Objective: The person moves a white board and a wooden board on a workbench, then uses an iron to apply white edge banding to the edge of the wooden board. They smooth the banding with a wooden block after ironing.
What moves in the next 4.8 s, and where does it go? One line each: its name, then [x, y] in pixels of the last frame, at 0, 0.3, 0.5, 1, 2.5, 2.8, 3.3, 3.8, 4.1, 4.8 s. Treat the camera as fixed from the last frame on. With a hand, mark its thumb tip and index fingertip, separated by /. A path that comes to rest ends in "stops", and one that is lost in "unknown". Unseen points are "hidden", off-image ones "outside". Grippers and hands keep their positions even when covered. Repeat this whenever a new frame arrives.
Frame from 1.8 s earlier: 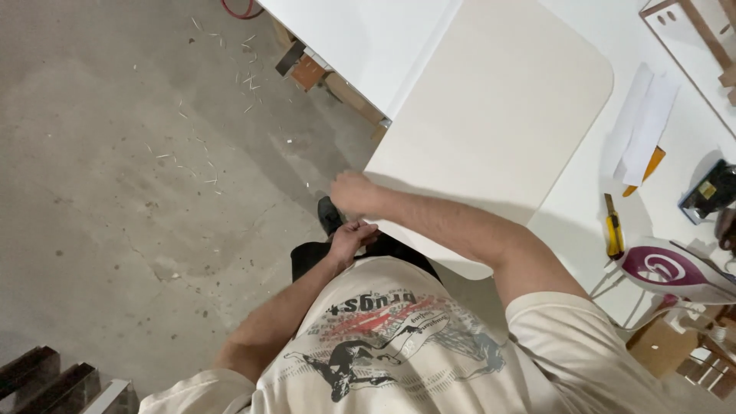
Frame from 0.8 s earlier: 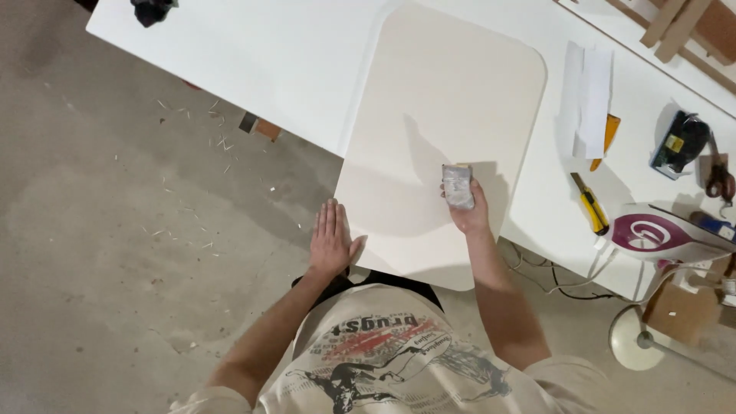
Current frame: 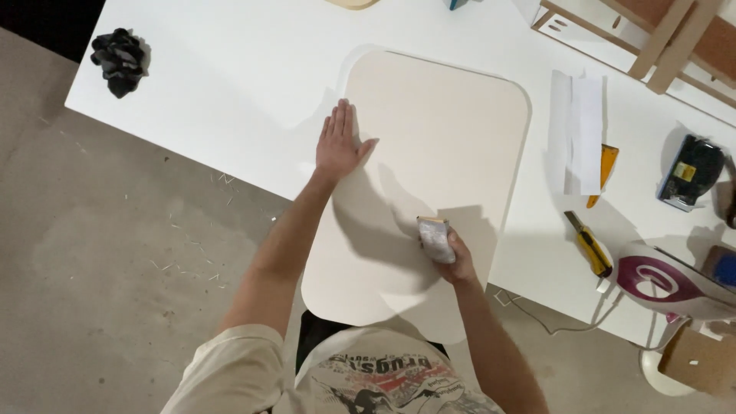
white board with rounded corners: [419, 190] [419, 190] [419, 190] [419, 190] [416, 196] [413, 210] stops
small wooden sanding block: [436, 239] [434, 241] [435, 240] [437, 241] [544, 260] stops
left hand: [375, 141]/[350, 109] [379, 106]/[356, 73] [378, 82]/[359, 50] [462, 106]/[469, 73] [322, 282]/[316, 282] [349, 318]/[350, 318] [322, 310]/[323, 304] [310, 282]/[308, 279] [309, 290]/[305, 285] [346, 334]/[337, 334]
right hand: [454, 233]/[433, 223] [452, 235]/[428, 223] [452, 235]/[426, 224] [453, 236]/[436, 223] [477, 326]/[471, 321] [414, 328]/[412, 322] [439, 343]/[438, 335] [481, 327]/[477, 324] [478, 330]/[478, 327] [431, 343]/[432, 331]

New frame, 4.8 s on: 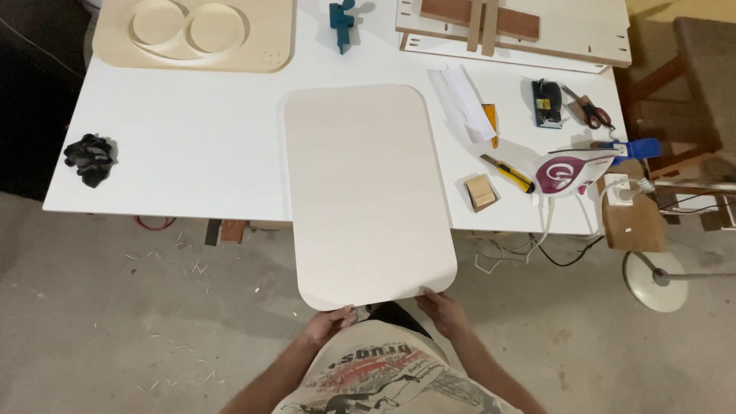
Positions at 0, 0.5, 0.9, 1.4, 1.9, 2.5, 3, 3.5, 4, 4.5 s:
white board with rounded corners: [368, 192] [368, 190] [365, 188] [365, 187] [367, 185] [366, 155] [395, 245] [439, 380] outside outside
left hand: [351, 307]/[344, 311] [331, 306]/[331, 310] [304, 271]/[299, 278] [295, 233]/[291, 239] [283, 206]/[286, 223] [260, 142]/[263, 149] [301, 183]/[279, 189] [415, 334]/[367, 314] [435, 404]/[374, 393] outside
right hand: [426, 289]/[425, 286] [431, 286]/[430, 285] [449, 245]/[454, 247] [446, 224]/[450, 229] [439, 177]/[440, 192] [468, 170]/[460, 177] [552, 235]/[537, 219] [479, 347]/[496, 311] [528, 362]/[525, 332] [637, 381]/[591, 362]

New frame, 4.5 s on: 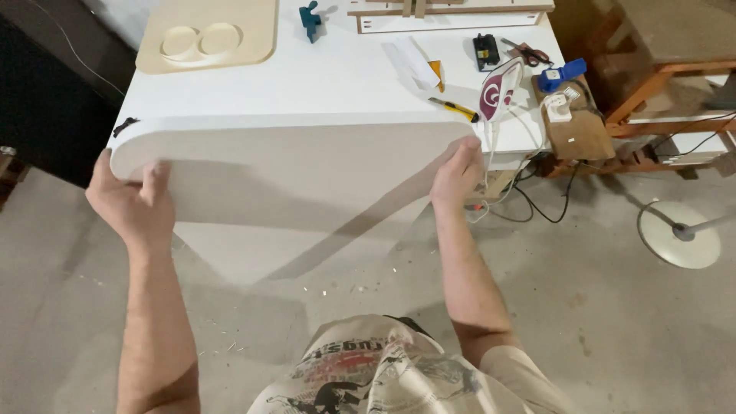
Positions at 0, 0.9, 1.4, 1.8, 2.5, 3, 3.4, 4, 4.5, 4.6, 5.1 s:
white board with rounded corners: [301, 193] [299, 201] [334, 218] [387, 177] [321, 227] [306, 203] [269, 188] [266, 109] [560, 176] [601, 179] [568, 76]
left hand: [161, 161]/[143, 176] [290, 136]/[223, 131] [195, 222]/[159, 219] [359, 180]/[335, 187] [311, 206]/[275, 206] [254, 188]/[212, 199] [221, 147]/[158, 161] [178, 87]/[158, 53] [434, 201]/[420, 200] [479, 199]/[458, 199] [465, 164]/[465, 182]
right hand: [475, 143]/[454, 152] [455, 198]/[458, 197] [365, 154]/[415, 153] [301, 168]/[333, 158] [325, 169]/[357, 153] [487, 114]/[448, 120] [374, 204]/[361, 203] [401, 214]/[383, 231] [630, 323]/[608, 329] [664, 325]/[644, 331] [684, 218]/[674, 224]

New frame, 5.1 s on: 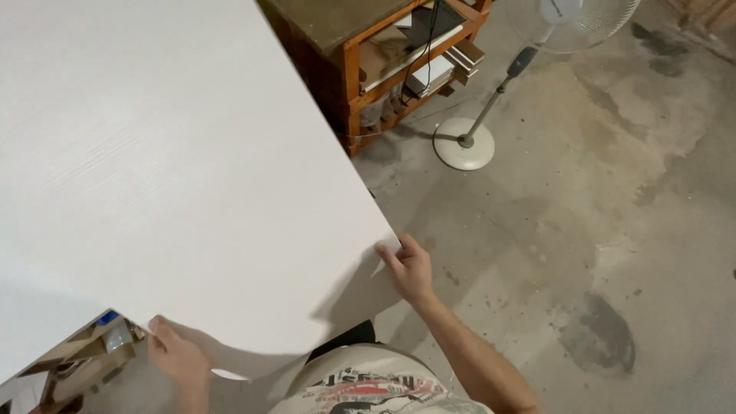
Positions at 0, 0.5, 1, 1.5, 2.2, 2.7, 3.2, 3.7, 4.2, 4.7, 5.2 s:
white board with rounded corners: [178, 184] [183, 102] [305, 32] [311, 29] [317, 29] [316, 13] [312, 8] stops
left hand: [155, 321]/[173, 336] [193, 185]/[210, 199] [267, 35]/[276, 65] [275, 33]/[285, 59] [275, 35]/[289, 57] [306, 54]/[316, 75] [294, 45]/[317, 37] [325, 41]/[300, 47] [325, 40]/[305, 56] [302, 61]/[304, 70] [361, 61]/[343, 68]
right hand: [382, 246]/[385, 245] [368, 83]/[376, 99] outside/[401, 6] outside/[398, 2] outside/[409, 2] [384, 1]/outside [334, 65]/[317, 67] outside outside [318, 31]/[297, 19] [449, 44]/[447, 58]

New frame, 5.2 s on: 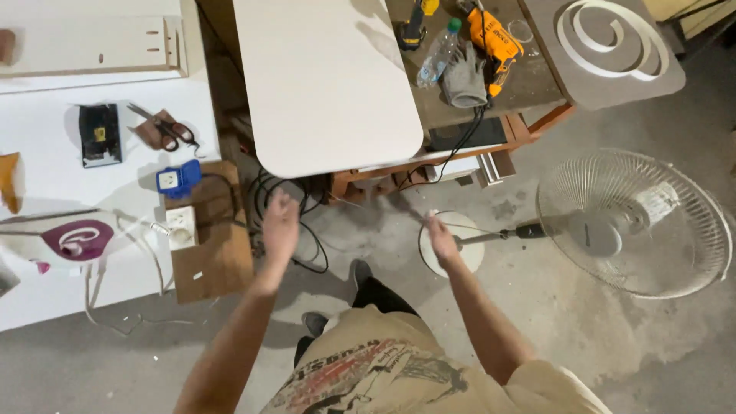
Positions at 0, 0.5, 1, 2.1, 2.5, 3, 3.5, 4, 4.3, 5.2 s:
small wooden sanding block: outside outside outside outside outside outside [11, 136] [24, 130] [26, 136] [26, 136]
left hand: [298, 205]/[281, 194] [290, 302]/[317, 279] [327, 382]/[289, 348] outside outside outside outside outside outside outside
right hand: [429, 211]/[428, 214] [337, 367]/[303, 331] [311, 345]/[273, 363] [3, 410]/[24, 405] outside outside [1, 149]/[17, 148] [10, 129]/[34, 134] outside outside

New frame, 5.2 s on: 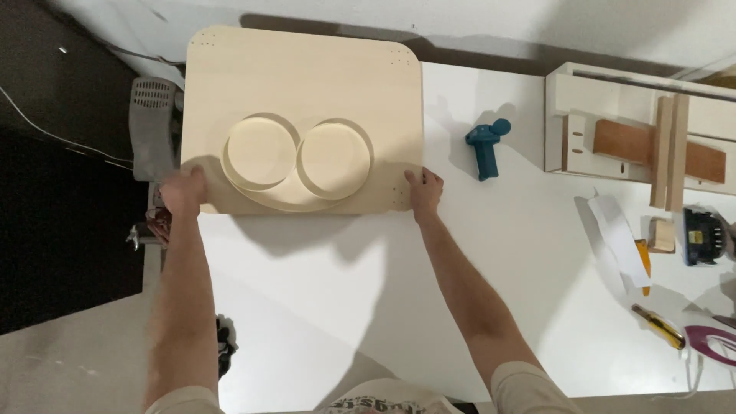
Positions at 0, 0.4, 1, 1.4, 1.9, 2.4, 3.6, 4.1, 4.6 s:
light wooden board with drilled corners: [302, 122] [304, 129] [356, 254] [442, 297] [475, 307] [489, 309] stops
coiled cream edge banding strip: [298, 160] [299, 163] [355, 290] [444, 336] [480, 344] [494, 350] [501, 351] stops
left hand: [199, 173]/[189, 186] [185, 166]/[177, 188] [226, 304]/[241, 328] [334, 355]/[331, 367] [376, 366]/[371, 378] [414, 362]/[394, 387] outside outside [720, 412]/[672, 385]
right hand: [407, 171]/[423, 170] [421, 158]/[424, 174] [484, 266]/[482, 286] [570, 325]/[559, 332] [602, 336]/[589, 339] [604, 336]/[601, 343] outside outside/[634, 409] [643, 393]/[651, 369]

